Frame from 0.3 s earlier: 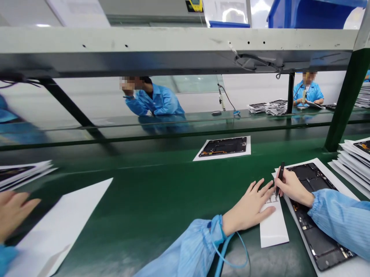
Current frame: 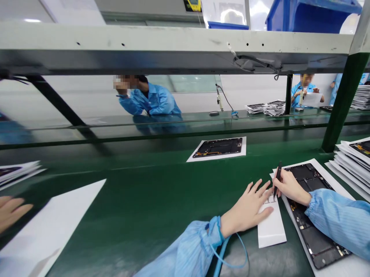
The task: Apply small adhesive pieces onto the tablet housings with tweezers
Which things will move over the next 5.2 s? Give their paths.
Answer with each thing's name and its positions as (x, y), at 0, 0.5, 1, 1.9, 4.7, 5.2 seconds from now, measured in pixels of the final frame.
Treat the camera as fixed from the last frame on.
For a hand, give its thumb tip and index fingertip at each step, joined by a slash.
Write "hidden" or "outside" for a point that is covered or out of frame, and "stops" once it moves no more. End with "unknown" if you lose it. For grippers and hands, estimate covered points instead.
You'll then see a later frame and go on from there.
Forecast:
black tweezers: (277, 178) (278, 179) (279, 178) (277, 178) (277, 172) (322, 196)
right hand: (273, 180)/(274, 180) (272, 180)/(272, 182) (273, 180)/(273, 182) (269, 180)/(274, 180) (265, 170)/(276, 177) (321, 193)/(310, 193)

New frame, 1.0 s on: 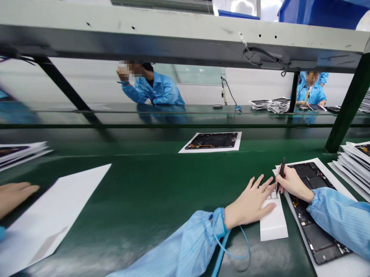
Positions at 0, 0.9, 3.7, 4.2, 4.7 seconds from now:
black tweezers: (281, 175) (279, 175) (280, 168) (327, 194) (353, 233)
right hand: (275, 176)/(275, 178) (271, 176)/(276, 176) (268, 166)/(278, 173) (328, 190)/(314, 191) (346, 217)/(345, 232)

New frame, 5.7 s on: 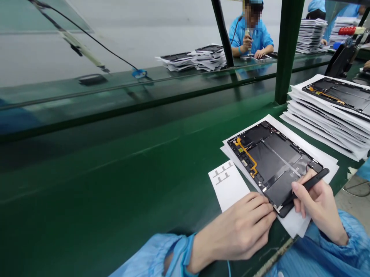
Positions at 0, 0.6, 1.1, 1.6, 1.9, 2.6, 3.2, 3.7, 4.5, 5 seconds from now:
left hand: (271, 225)/(277, 221) (270, 227)/(282, 219) (269, 227)/(283, 216) (267, 228)/(283, 216) (268, 227)/(283, 217) (269, 212)/(276, 209) (274, 214)/(277, 213) (273, 215)/(277, 213) stops
right hand: (292, 183)/(298, 191) (291, 183)/(297, 196) (293, 186)/(297, 198) (285, 187)/(293, 201) (286, 188)/(290, 199) (287, 188)/(296, 201) (286, 187)/(295, 200) (288, 187)/(296, 199) (288, 185)/(296, 196) (293, 180)/(295, 190)

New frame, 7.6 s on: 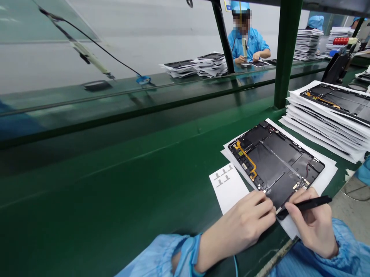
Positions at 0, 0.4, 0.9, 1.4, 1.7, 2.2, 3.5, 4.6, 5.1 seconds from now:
black tweezers: (306, 205) (308, 201) (306, 202) (299, 192) (298, 191) (298, 190) (300, 188) (303, 183) (311, 180)
black tablet housing on white paper: (275, 165) (275, 165) (275, 165) (275, 165) (275, 165) (275, 165) (271, 168) (267, 164) (202, 101)
left hand: (274, 219)/(275, 222) (273, 218)/(276, 217) (274, 219)/(277, 217) (272, 220)/(277, 219) (271, 222)/(277, 218) (273, 218)/(278, 218) (231, 137)/(227, 143) (236, 134)/(234, 138) (167, 109)/(167, 107)
right hand: (288, 205)/(292, 214) (292, 201)/(293, 208) (290, 204)/(290, 208) (287, 195)/(289, 200) (286, 194)/(289, 200) (286, 192)/(289, 198) (289, 186)/(290, 194) (295, 183)/(291, 184) (307, 171)/(301, 177)

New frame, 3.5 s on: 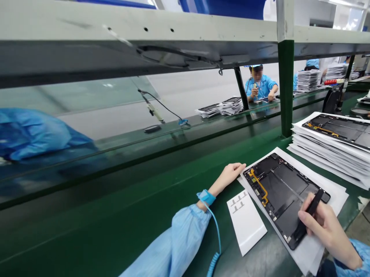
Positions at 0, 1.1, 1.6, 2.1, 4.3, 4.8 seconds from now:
black tweezers: (309, 214) (312, 208) (319, 205) (316, 209) (243, 183) (242, 185)
black tablet housing on white paper: (284, 195) (279, 190) (226, 139) hidden (150, 178) (150, 178)
left hand: (247, 165)/(244, 171) (251, 163)/(249, 166) (202, 147)/(203, 146) unknown
right hand: (298, 211)/(302, 221) (302, 208)/(302, 210) (312, 195)/(311, 203) (309, 199)/(310, 206) (236, 188)/(244, 191) (238, 191)/(244, 191)

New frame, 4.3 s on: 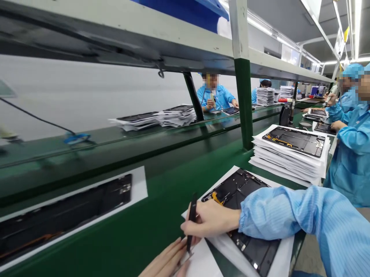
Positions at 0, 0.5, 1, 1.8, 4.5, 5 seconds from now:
black tweezers: (191, 222) (190, 226) (198, 223) (198, 220) (280, 226) (281, 222)
small gray T-shaped adhesive piece: hidden hidden hidden hidden (255, 247) (264, 239)
right hand: (178, 234)/(193, 234) (181, 237)/(192, 233) (189, 226)/(194, 228) (185, 227)/(191, 227) (267, 224)/(273, 231) (264, 226)/(270, 224)

